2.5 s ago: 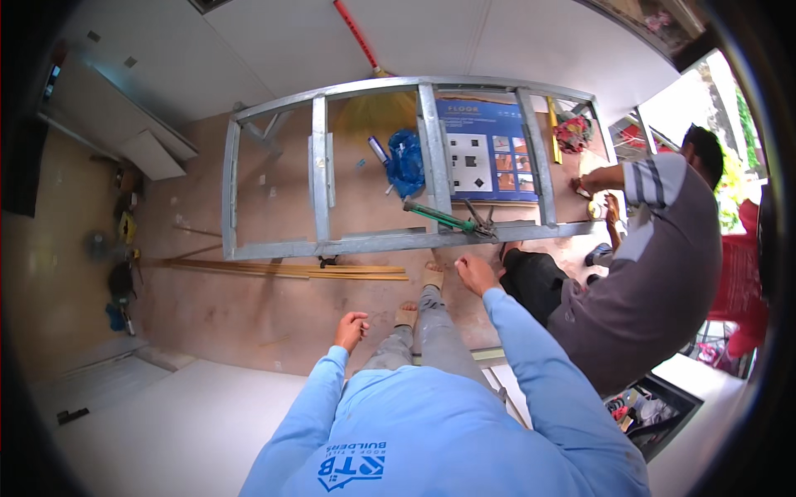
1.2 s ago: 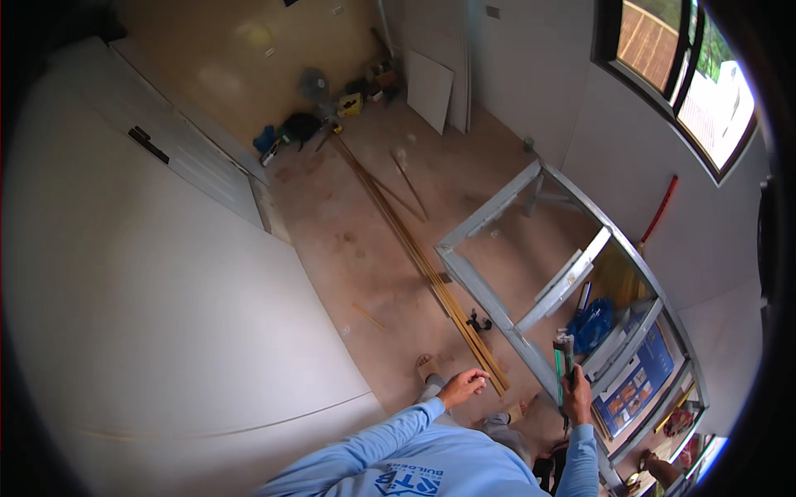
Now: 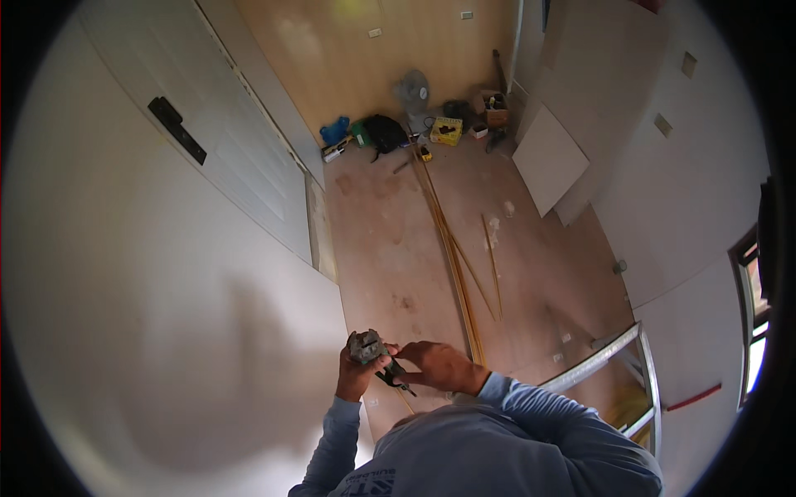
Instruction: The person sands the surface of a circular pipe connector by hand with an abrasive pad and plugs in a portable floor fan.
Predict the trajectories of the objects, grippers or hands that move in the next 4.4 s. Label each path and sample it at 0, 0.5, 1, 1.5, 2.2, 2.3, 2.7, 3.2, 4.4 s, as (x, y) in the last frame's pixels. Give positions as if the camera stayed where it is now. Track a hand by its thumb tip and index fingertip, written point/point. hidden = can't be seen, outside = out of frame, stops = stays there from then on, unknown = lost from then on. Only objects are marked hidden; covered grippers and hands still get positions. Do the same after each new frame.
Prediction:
green caulking gun: (374, 355) (397, 217) (388, 152) (399, 109) (442, 66) (446, 65) (449, 57) (457, 58) (473, 79)
left hand: (388, 356)/(383, 340) (415, 236)/(407, 222) (396, 164)/(397, 160) (406, 115)/(405, 116) (447, 67)/(445, 70) (449, 65)/(449, 68) (453, 50)/(452, 58) (463, 48)/(461, 57) (480, 68)/(474, 78)
right hand: (399, 377)/(399, 351) (408, 221)/(406, 199) (396, 136)/(397, 133) (407, 99)/(405, 95) (450, 56)/(449, 55) (452, 54)/(452, 54) (455, 46)/(456, 47) (464, 47)/(464, 49) (492, 106)/(495, 106)

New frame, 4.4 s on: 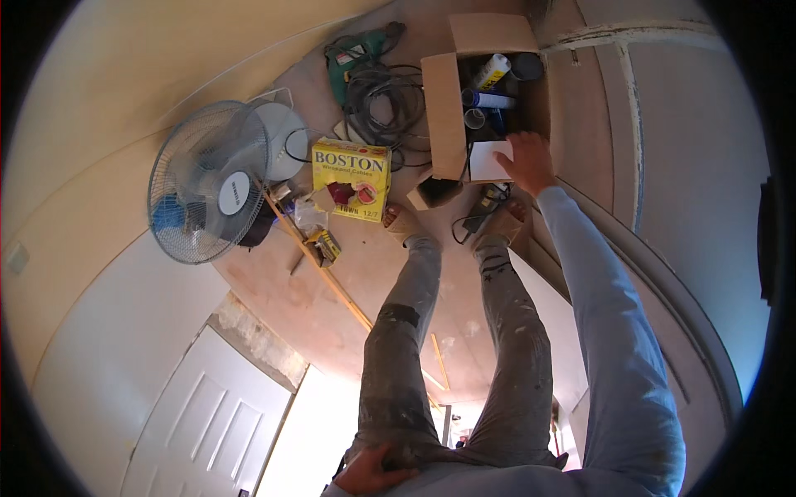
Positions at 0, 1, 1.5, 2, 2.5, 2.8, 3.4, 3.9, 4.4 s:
green caulking gun: (396, 460) (397, 457) (401, 457) (405, 456) (376, 465) (333, 468) (327, 488) outside outside
open cardboard box: (490, 106) (488, 114) (504, 116) stops
crumpled brown paper: hidden (481, 145) (499, 142) (541, 161) (501, 152) (501, 152) (501, 152) (501, 152) hidden
left hand: (416, 472)/(402, 442) (418, 465)/(403, 437) (424, 459)/(412, 442) (421, 468)/(410, 445) (397, 484)/(386, 451) (353, 483)/(352, 448) outside/(344, 470) outside outside/(343, 487)
right hand: (502, 156)/(513, 141) (509, 188)/(512, 195) (496, 152)/(499, 135) (543, 180)/(555, 164) (445, 333)/(444, 319) (333, 491)/(328, 459) outside/(319, 492) outside outside

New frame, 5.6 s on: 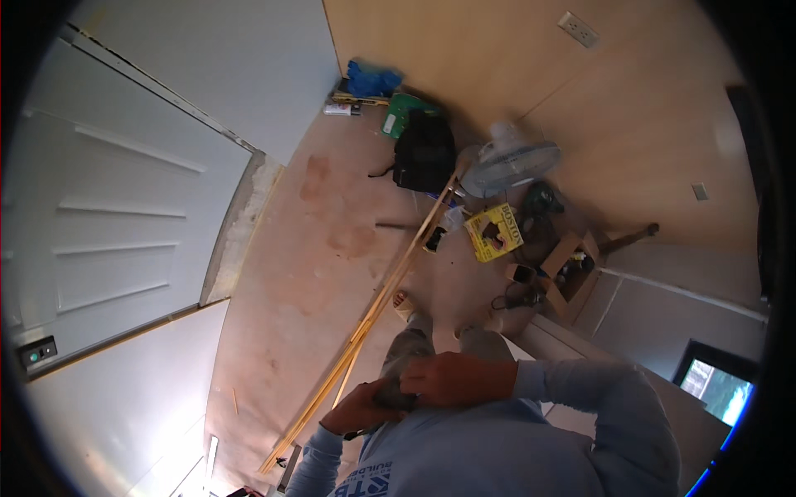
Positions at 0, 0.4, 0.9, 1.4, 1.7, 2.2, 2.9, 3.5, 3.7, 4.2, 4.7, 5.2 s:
green caulking gun: (393, 398) (396, 404) (407, 402) (411, 410) (406, 419) (399, 435) (459, 442) (456, 449) (453, 447) (442, 453) (387, 456) (335, 432)
left hand: (404, 416)/(402, 386) (406, 425)/(402, 395) (417, 423)/(412, 396) (419, 428)/(414, 401) (419, 437)/(418, 409) (424, 445)/(413, 421) (478, 434)/(458, 421) (473, 444)/(456, 434) (470, 443)/(453, 435) (459, 446)/(441, 437) (407, 444)/(396, 450) (355, 425)/(341, 430)
right hand: (421, 406)/(410, 391) (427, 414)/(417, 400) (438, 409)/(428, 399) (441, 413)/(437, 406) (436, 421)/(431, 411) (422, 431)/(404, 429) (469, 442)/(456, 445) (461, 442)/(450, 447) (456, 440)/(446, 446) (438, 455)/(419, 453) (384, 471)/(372, 454) (324, 443)/(332, 421)

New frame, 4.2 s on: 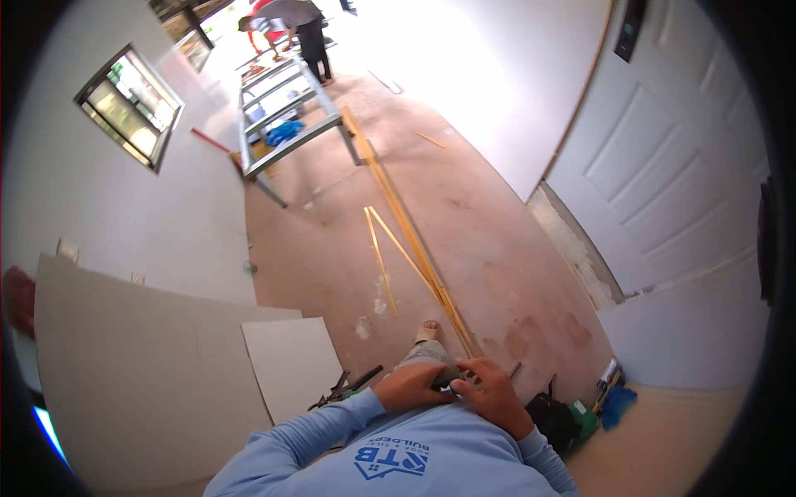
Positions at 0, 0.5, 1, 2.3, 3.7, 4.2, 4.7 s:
green caulking gun: (445, 380) (466, 328) (515, 300) (672, 344) (643, 340) (632, 325) (640, 334)
blue plastic bag: (616, 405) (616, 405) (616, 405) (616, 405) (609, 362) (605, 365) (587, 369)
left hand: (456, 403)/(453, 382) (465, 352)/(453, 332) (510, 320)/(502, 300) (666, 351)/(666, 338) (644, 354)/(637, 334) (635, 333)/(634, 318) (641, 342)/(635, 331)
right hand: (461, 382)/(464, 364) (473, 326)/(479, 317) (527, 293)/(525, 304) (681, 342)/(671, 351) (614, 360)/(612, 363) (620, 384)/(615, 384) (587, 420)/(590, 428)

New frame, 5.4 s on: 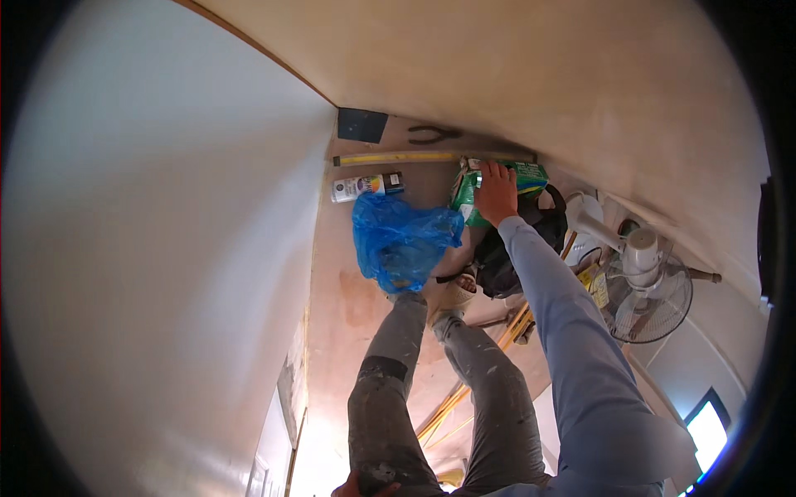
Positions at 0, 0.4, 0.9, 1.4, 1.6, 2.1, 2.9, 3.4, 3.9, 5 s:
green caulking gun: (377, 480) hidden hidden hidden hidden hidden hidden hidden hidden outside
flat green box: (495, 188) (490, 173) (490, 173) (503, 187) (512, 207) (508, 209) (490, 178) stops
dark rectangular scraper blade: (362, 125) (362, 125) (362, 125) (362, 125) (362, 125) (362, 125) (349, 134) (363, 131) (379, 167) outside
left hand: (398, 484)/(376, 468) (394, 479)/(377, 467) (389, 463)/(375, 450) (397, 466)/(383, 450) (396, 475)/(384, 458) (396, 487)/(384, 469) (387, 463)/(376, 456) (384, 458)/(372, 450) (400, 480)/(385, 469) outside
right hand: (479, 188)/(483, 161) (395, 156)/(401, 144) (386, 131)/(397, 131) (471, 187)/(468, 168) (472, 220)/(469, 204) (470, 221)/(467, 205) (362, 130)/(370, 139) (380, 138)/(380, 135) (402, 163)/(404, 161) outside

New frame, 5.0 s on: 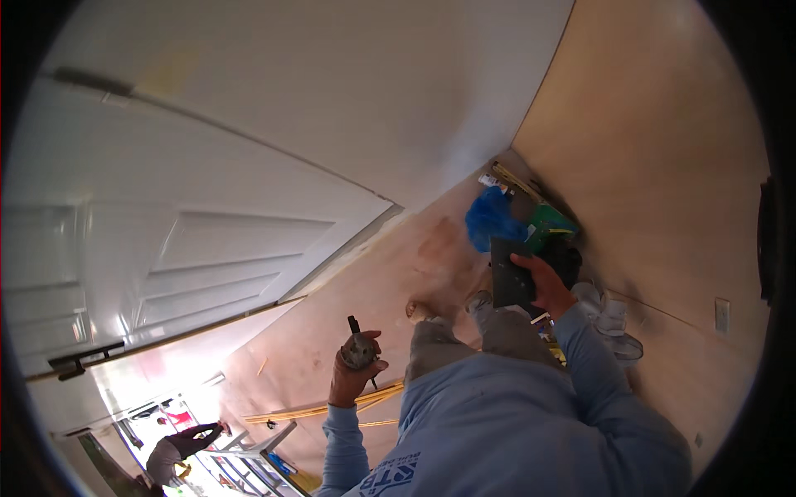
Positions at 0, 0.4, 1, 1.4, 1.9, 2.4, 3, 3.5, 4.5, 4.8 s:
green caulking gun: (358, 352) (281, 392) (258, 414) (262, 419) (269, 436) (258, 460) (254, 481) (247, 481) (219, 468) (221, 476)
dark rectangular scraper blade: (514, 275) (323, 368) (203, 419) (198, 418) (204, 438) (206, 464) (219, 484) (217, 491) (190, 473) (197, 480)
left hand: (387, 357)/(379, 335) (293, 402)/(297, 374) (281, 414)/(246, 400) (277, 413)/(259, 407) (286, 433)/(256, 422) (266, 467)/(257, 449) (254, 483)/(255, 472) (240, 474)/(245, 474) (212, 463)/(218, 462) (215, 471)/(221, 470)
right hand: (514, 254)/(505, 251) (341, 338)/(341, 319) (230, 398)/(226, 384) (223, 398)/(223, 388) (228, 419)/(228, 413) (223, 449)/(226, 442) (228, 471)/(231, 463) (232, 472)/(229, 481) (200, 460)/(201, 466) (204, 468)/(206, 474)

